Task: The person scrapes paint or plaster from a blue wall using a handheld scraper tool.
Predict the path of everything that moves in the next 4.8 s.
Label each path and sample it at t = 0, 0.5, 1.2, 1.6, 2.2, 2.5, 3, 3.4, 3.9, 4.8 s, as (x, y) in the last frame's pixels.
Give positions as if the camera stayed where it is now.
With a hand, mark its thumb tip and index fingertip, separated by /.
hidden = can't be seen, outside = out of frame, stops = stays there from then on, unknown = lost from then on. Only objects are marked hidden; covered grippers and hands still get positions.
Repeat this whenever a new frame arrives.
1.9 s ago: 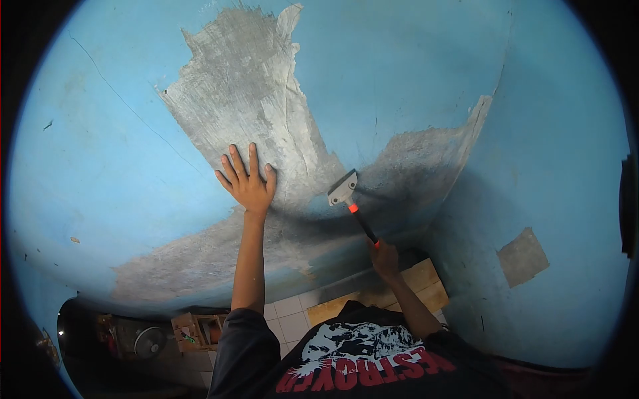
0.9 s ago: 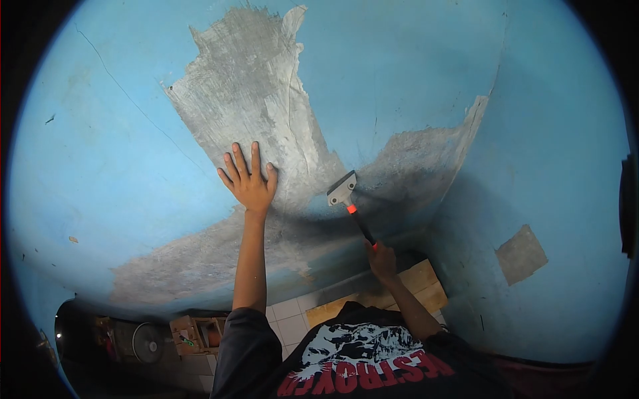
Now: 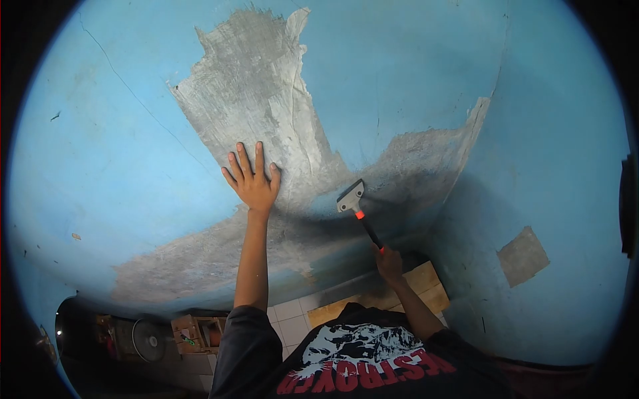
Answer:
scraper with black and orange handle: (359, 214) (355, 208) (357, 207) (350, 203) (362, 211) (360, 209) (358, 207) (359, 207) (361, 205) (362, 211)

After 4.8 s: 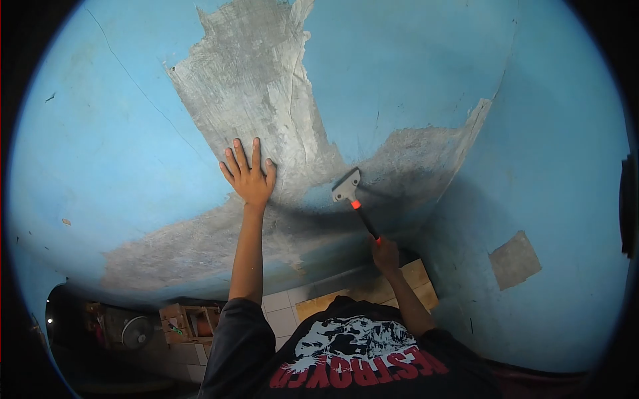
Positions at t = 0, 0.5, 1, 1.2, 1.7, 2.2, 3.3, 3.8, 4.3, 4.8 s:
scraper with black and orange handle: (355, 204) (354, 201) (352, 205) (350, 200) (349, 202) (351, 201) (346, 194) (358, 207) (354, 211) (349, 204)

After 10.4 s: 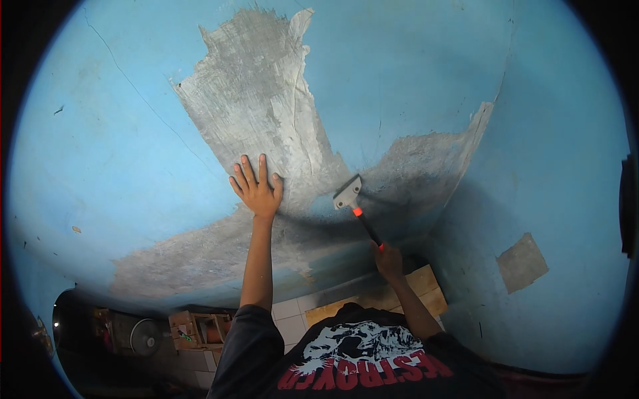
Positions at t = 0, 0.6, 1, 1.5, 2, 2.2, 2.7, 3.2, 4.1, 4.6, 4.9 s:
scraper with black and orange handle: (357, 211) (367, 209) (372, 202) (372, 192) (372, 201) (368, 187) (367, 187) (356, 210) (353, 209) (354, 216) (355, 215)
left hand: (273, 174)/(261, 155) (273, 174)/(262, 156) (273, 174)/(262, 156) (273, 175)/(261, 156) (273, 174)/(263, 156) (274, 174)/(263, 156) (287, 181)/(263, 161) (293, 194)/(267, 175) stops
right hand: (371, 242)/(379, 250) (375, 248)/(381, 251) (375, 241)/(381, 246) (372, 237)/(378, 243) (373, 240)/(379, 244) (369, 233)/(375, 237) (370, 231)/(373, 234) (366, 238)/(375, 246) (362, 238)/(371, 248) stops

